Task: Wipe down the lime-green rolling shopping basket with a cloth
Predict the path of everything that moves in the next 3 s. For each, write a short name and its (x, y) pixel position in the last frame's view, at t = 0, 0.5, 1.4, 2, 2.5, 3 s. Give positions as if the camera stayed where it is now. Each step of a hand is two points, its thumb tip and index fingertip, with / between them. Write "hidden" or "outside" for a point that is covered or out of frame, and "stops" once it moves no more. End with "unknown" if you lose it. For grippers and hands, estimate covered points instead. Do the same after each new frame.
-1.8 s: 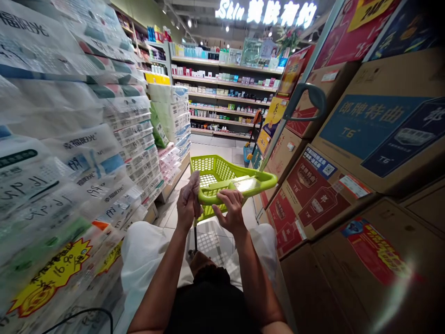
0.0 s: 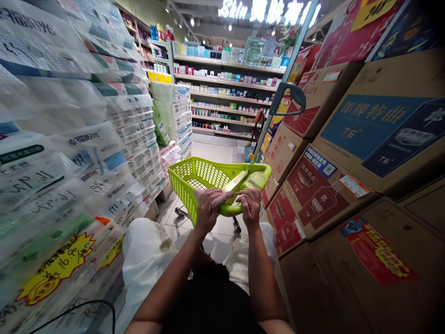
small pinkish-grey cloth: (212, 198) (198, 198) (196, 210) (200, 213) (202, 214) hidden
left hand: (216, 204)/(221, 196) (203, 205)/(201, 194) (198, 210)/(198, 207) unknown

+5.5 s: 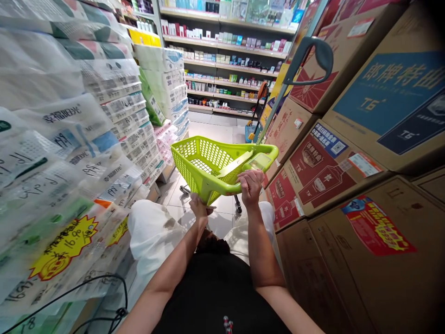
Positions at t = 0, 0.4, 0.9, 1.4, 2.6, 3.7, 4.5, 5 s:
lime-green rolling shopping basket: (219, 166) (220, 165) (220, 164) (220, 163) (222, 164) (218, 160) (218, 158) (221, 154)
small pinkish-grey cloth: hidden (201, 197) (203, 189) hidden (211, 171) (181, 164) (182, 164) (210, 165)
right hand: (244, 180)/(237, 186) (251, 179)/(242, 185) (232, 181)/(232, 185) (245, 178)/(245, 186) (243, 177)/(240, 174) (227, 169)/(225, 168) (226, 165)/(224, 165) (238, 164)/(237, 166)

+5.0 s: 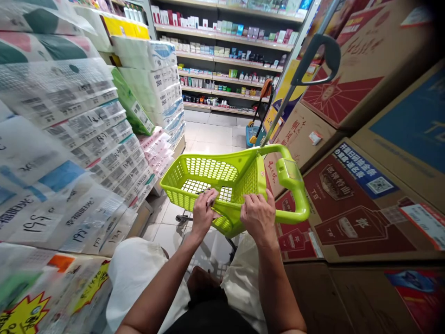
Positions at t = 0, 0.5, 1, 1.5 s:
small pinkish-grey cloth: (209, 199) (245, 211) (225, 210) (181, 199)
left hand: (214, 209)/(223, 196) (247, 224)/(254, 212) (225, 217)/(231, 209) (186, 209)/(188, 198)
right hand: (246, 203)/(243, 203) (281, 209)/(273, 199) (270, 208)/(262, 199) (266, 206)/(259, 199)

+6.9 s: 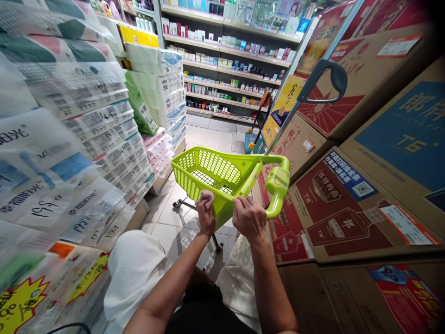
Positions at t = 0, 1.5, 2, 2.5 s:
small pinkish-grey cloth: (206, 199) (177, 221) hidden hidden
left hand: (212, 206)/(211, 203) (170, 210)/(172, 211) unknown
right hand: (237, 206)/(233, 203) (208, 203)/(206, 205) (211, 203)/(210, 206) (211, 206)/(209, 211)

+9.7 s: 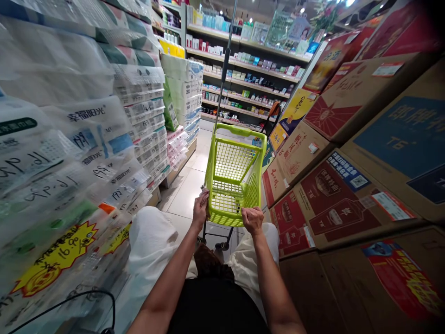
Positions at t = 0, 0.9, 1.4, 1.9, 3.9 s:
small pinkish-grey cloth: (204, 197) (213, 198) (214, 199) (212, 185) (203, 165)
left hand: (207, 199)/(207, 195) (218, 198)/(221, 197) (216, 198)/(216, 193) (216, 188)/(216, 186) (204, 160)/(202, 161)
right hand: (243, 208)/(244, 219) (232, 216)/(231, 222) (238, 217)/(238, 223) (241, 218)/(240, 224) (238, 211)/(239, 219)

